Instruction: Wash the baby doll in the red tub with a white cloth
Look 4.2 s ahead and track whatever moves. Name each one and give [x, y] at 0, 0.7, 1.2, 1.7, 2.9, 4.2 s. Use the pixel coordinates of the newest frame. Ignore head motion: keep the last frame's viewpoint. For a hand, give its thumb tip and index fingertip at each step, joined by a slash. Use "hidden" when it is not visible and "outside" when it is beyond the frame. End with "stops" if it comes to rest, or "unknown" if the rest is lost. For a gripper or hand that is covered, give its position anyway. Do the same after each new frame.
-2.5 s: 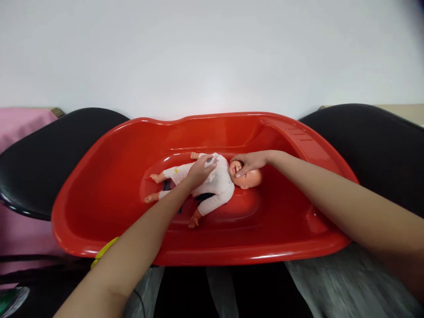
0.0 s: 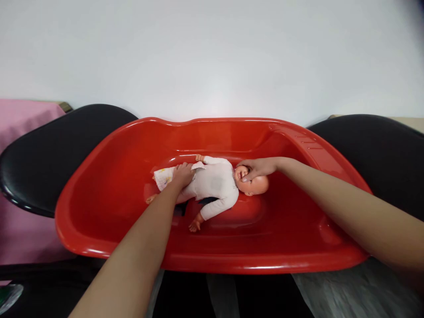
white washcloth: [172, 174] [183, 166] [201, 171] [183, 173] [213, 171] [202, 170]
left hand: [195, 168]/[196, 167] [197, 153]/[199, 157] [218, 174]/[223, 167] [201, 169]/[201, 168] [218, 168]/[223, 160] [199, 157]/[201, 157]

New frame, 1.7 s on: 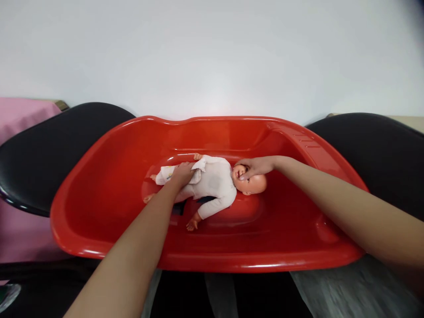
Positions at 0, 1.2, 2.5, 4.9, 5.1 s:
white washcloth: [182, 172] [211, 170] [200, 169] [214, 167] [214, 166]
left hand: [200, 169]/[199, 167] [217, 167]/[222, 159] [198, 156]/[199, 156] [225, 172]/[229, 167] [225, 171]/[228, 167]

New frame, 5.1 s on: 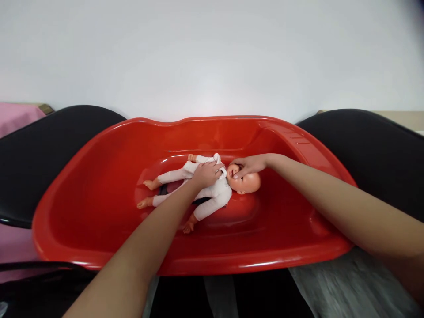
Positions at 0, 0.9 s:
white washcloth: [209, 167] [190, 168]
left hand: [219, 171]/[223, 167] [202, 165]/[204, 167]

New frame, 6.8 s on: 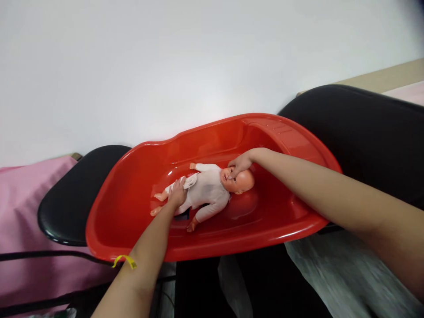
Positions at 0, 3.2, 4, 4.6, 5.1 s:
white washcloth: [182, 184] [167, 188] [197, 175] [188, 176] [169, 180]
left hand: [187, 186]/[184, 178] [174, 187]/[175, 182] [194, 187]/[202, 174] [186, 186]/[187, 180] [164, 190]/[164, 188]

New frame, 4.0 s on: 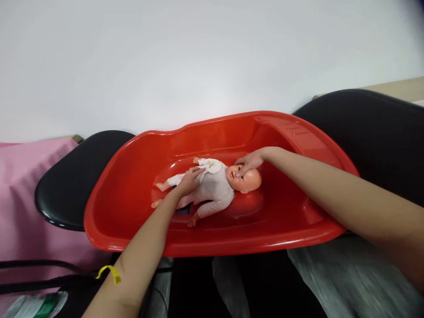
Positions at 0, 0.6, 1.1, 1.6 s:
white washcloth: [201, 170] [192, 169] [171, 172] [180, 172]
left hand: [197, 181]/[207, 168] [189, 180]/[190, 174] [166, 182]/[165, 180] [173, 167]/[171, 167]

